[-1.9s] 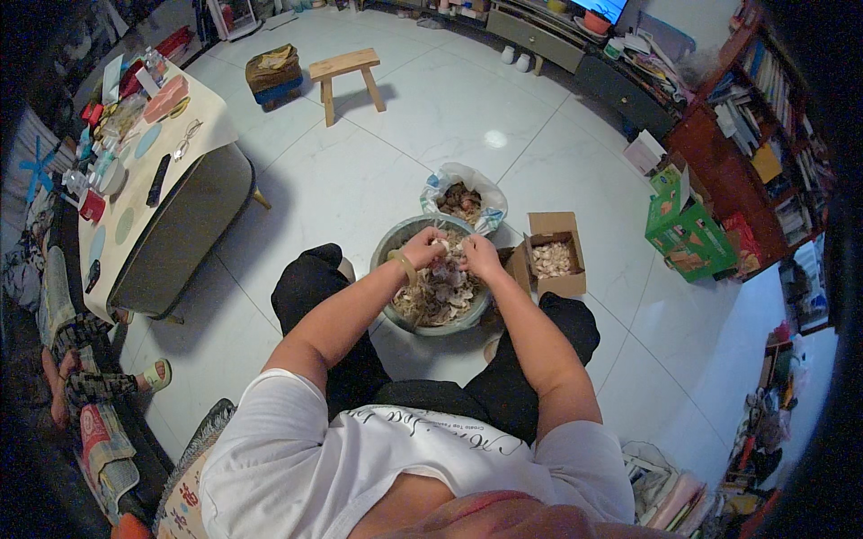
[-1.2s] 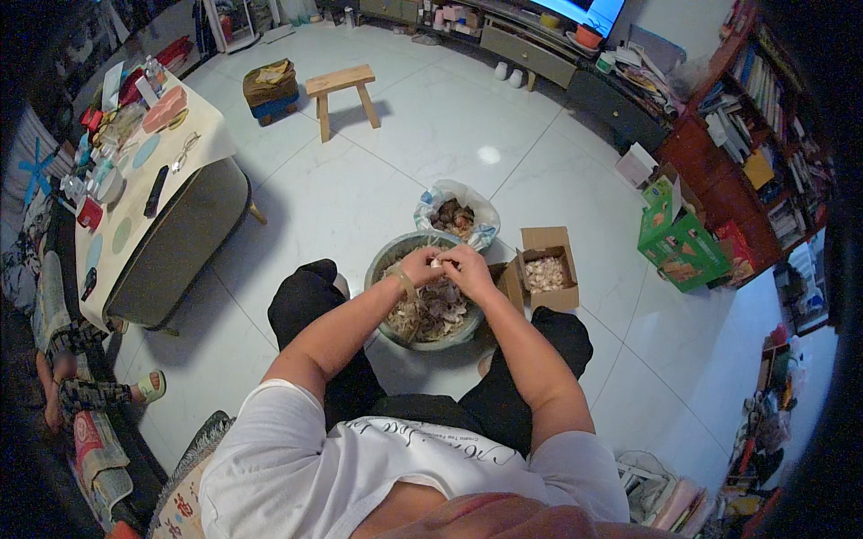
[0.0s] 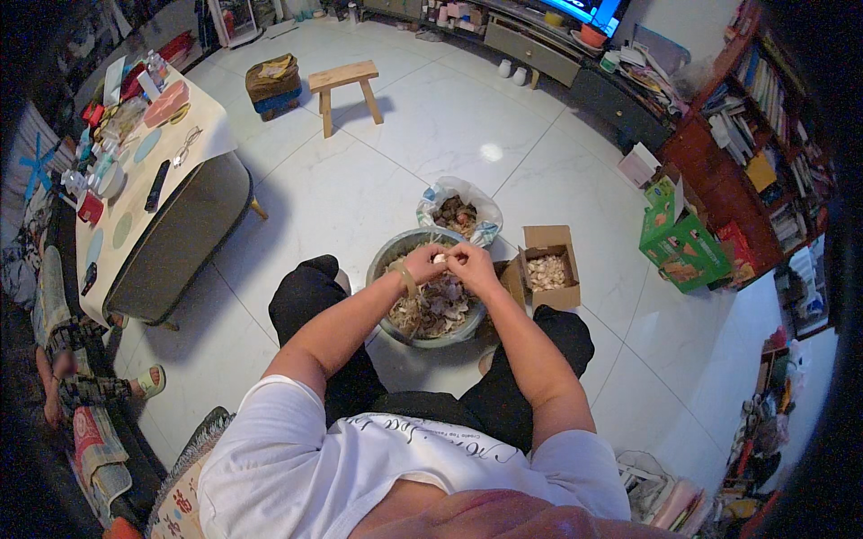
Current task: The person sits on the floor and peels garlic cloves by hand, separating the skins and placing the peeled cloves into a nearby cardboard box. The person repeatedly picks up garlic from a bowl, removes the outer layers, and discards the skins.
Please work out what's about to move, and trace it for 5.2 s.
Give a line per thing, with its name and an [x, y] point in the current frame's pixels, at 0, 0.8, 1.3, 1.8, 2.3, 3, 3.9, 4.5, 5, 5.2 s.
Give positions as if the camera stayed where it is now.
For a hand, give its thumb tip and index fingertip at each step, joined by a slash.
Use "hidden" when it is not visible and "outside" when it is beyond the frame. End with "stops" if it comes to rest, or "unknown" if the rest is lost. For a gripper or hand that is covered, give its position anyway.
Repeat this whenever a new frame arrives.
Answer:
left hand: [450, 265]/[445, 254] [447, 261]/[448, 260] [437, 243]/[442, 247] [446, 254]/[449, 241] [447, 264]/[446, 256] [443, 270]/[440, 264] [443, 264]/[446, 261] [439, 268]/[440, 259] [439, 259]/[442, 253] [438, 257]/[441, 252]

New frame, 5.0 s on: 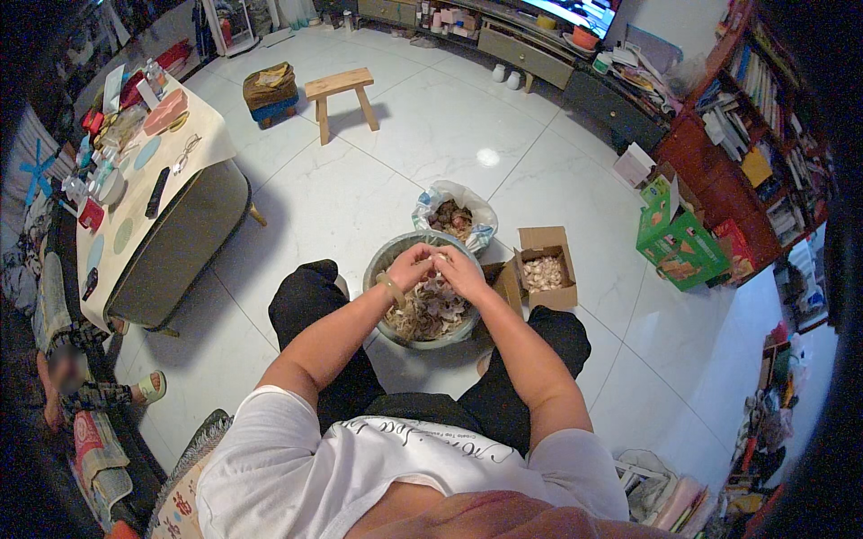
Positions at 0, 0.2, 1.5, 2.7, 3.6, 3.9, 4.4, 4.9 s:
right hand: [435, 259]/[436, 253] [436, 259]/[439, 248] [432, 255]/[436, 248] [446, 243]/[444, 251] [437, 260]/[439, 260] stops

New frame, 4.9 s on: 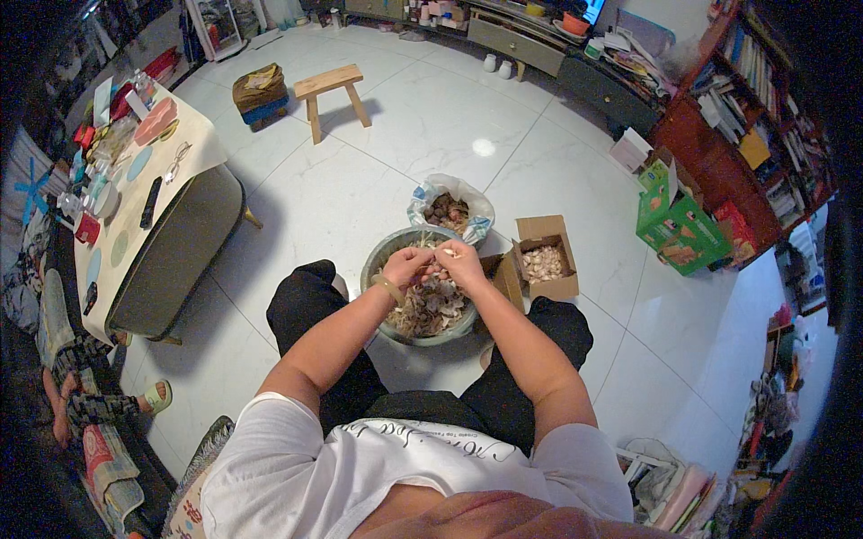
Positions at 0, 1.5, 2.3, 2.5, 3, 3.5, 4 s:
left hand: [430, 251]/[429, 256] [430, 257]/[425, 253] [479, 216]/[477, 214] [436, 228]/[437, 228] [433, 265]/[428, 252] [430, 255]/[428, 260] [429, 249]/[432, 250]
right hand: [436, 251]/[436, 254] [438, 266]/[440, 264] [429, 286]/[431, 277] [429, 263]/[431, 257] [429, 256]/[422, 250] [432, 256]/[430, 250] [432, 251]/[434, 249]

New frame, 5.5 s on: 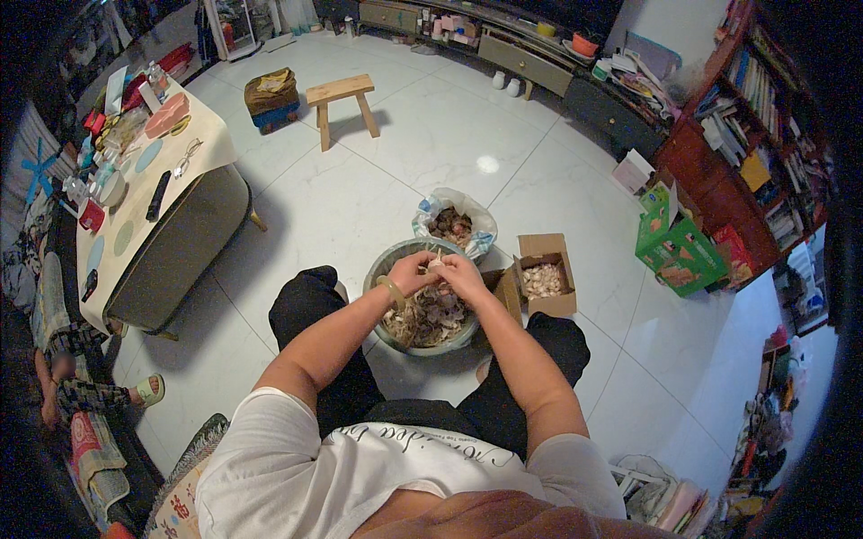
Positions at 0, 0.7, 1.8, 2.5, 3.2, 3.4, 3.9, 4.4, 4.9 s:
garlic bulb with short dry stem: [434, 265] [436, 267] [420, 246] [437, 255] [439, 262] [438, 261] [437, 260] [431, 263] [442, 253]
left hand: [438, 276]/[435, 260] [438, 277]/[437, 262] [424, 248]/[424, 239] [431, 256]/[432, 253] [434, 261]/[436, 258] [434, 261]/[438, 258] [431, 259]/[431, 254] [435, 270]/[433, 256] [440, 264]/[442, 249]
right hand: [433, 266]/[434, 266] [442, 267]/[443, 264] [452, 248]/[447, 247] [436, 264]/[439, 253] [439, 268]/[442, 259] [438, 270]/[443, 258] [435, 266]/[440, 255] [438, 257]/[432, 264] [438, 255]/[438, 262]

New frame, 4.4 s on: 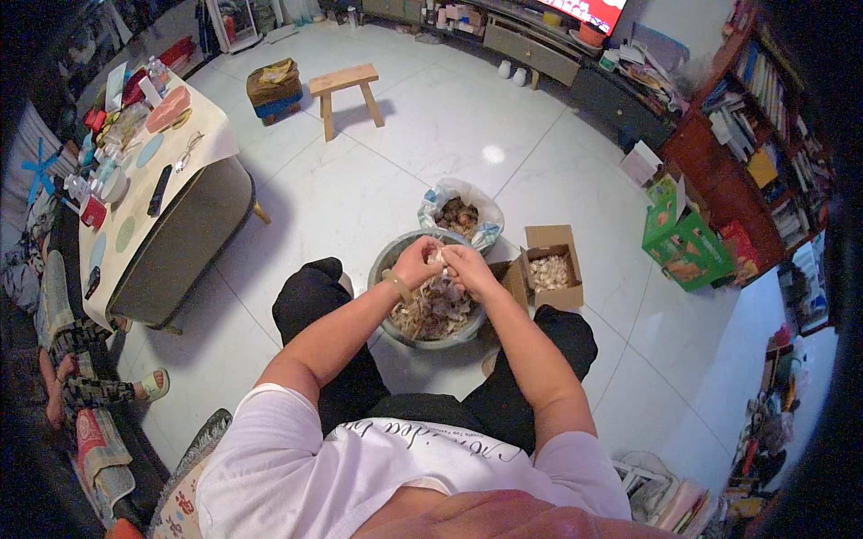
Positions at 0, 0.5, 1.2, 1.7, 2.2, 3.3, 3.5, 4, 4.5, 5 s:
garlic bulb with short dry stem: [440, 256] [451, 246] [449, 249] [447, 236] [445, 242] [448, 239] [448, 242] [445, 245] [450, 239] [446, 248]
left hand: [444, 263]/[441, 249] [449, 257]/[451, 242] [450, 250]/[451, 242] [443, 240]/[442, 235] [446, 249]/[440, 242] [443, 240]/[446, 243] [442, 242]/[446, 244] [448, 252]/[446, 240] [448, 241]/[447, 243] [443, 242]/[448, 246]
right hand: [447, 250]/[440, 258] [446, 249]/[446, 255] [455, 241]/[451, 250] [443, 240]/[444, 242] [447, 243]/[446, 246] [447, 245]/[451, 234] [447, 247]/[445, 244] [455, 237]/[451, 247] stops

